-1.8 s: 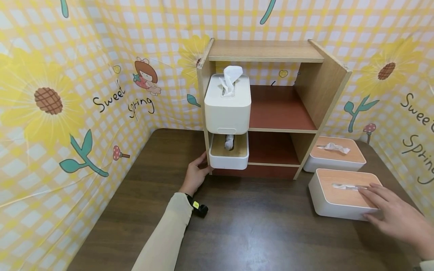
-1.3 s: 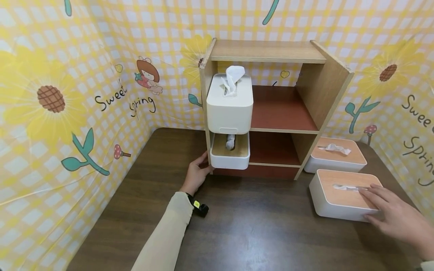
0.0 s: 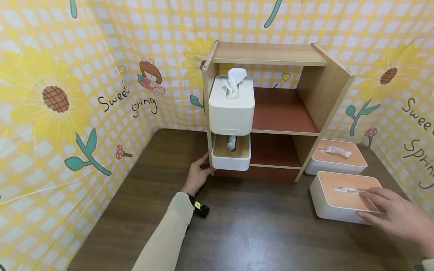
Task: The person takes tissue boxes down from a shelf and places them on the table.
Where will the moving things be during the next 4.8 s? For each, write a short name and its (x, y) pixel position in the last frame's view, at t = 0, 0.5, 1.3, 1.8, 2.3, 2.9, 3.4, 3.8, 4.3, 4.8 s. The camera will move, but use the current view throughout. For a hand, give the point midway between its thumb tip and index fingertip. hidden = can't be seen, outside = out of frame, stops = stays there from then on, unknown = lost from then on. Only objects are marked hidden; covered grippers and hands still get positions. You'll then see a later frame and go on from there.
right hand: (350, 203) (350, 203) (348, 200) (341, 191) (334, 181) (330, 165) (320, 160) (315, 154) (314, 150) (310, 143)

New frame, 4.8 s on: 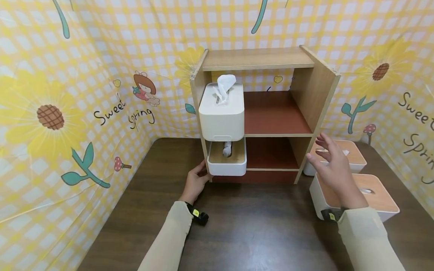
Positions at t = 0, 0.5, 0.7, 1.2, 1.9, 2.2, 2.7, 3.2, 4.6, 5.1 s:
right hand: (304, 144) (301, 140) (298, 139) (296, 142) (292, 131) (293, 130) (294, 131) (293, 135) stops

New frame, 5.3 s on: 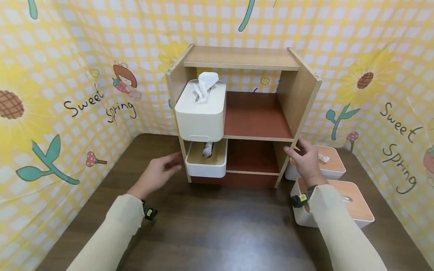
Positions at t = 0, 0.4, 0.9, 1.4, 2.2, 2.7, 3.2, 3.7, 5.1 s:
left hand: (176, 159) (165, 144) (169, 140) (179, 134) (200, 118) (208, 116) (208, 118) (214, 114) (214, 117)

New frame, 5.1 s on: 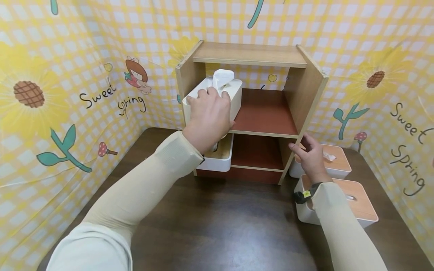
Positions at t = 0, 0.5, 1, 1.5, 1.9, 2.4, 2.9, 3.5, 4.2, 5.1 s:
cream-white tissue box with white lid: (214, 106) (217, 106) (224, 107) (232, 109) (235, 108) (234, 109) (228, 111) (230, 116) (231, 121) (237, 131)
left hand: (220, 112) (223, 112) (225, 114) (231, 117) (232, 118) (228, 121) (220, 124) (219, 131) (218, 137) (221, 150)

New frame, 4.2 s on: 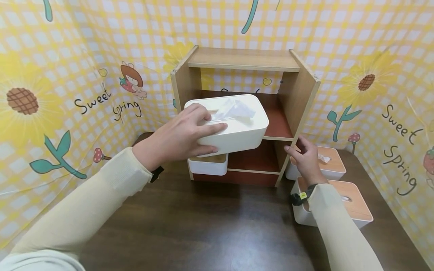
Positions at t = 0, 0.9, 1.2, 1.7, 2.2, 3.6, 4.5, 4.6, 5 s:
cream-white tissue box with white lid: (227, 124) (232, 135) (232, 139) (233, 146) (233, 153) (234, 168) (236, 175) stops
left hand: (214, 141) (217, 153) (218, 159) (217, 166) (217, 173) (216, 187) (218, 193) stops

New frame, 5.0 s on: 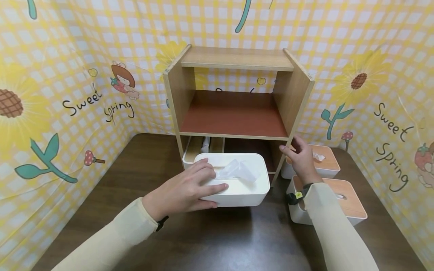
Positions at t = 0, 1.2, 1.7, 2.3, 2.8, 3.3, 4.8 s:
cream-white tissue box with white lid: (231, 179) (238, 188) (239, 190) (242, 193) (246, 198) (248, 200) (249, 206)
left hand: (214, 197) (220, 204) (222, 205) (224, 208) (227, 211) (229, 214) (231, 219)

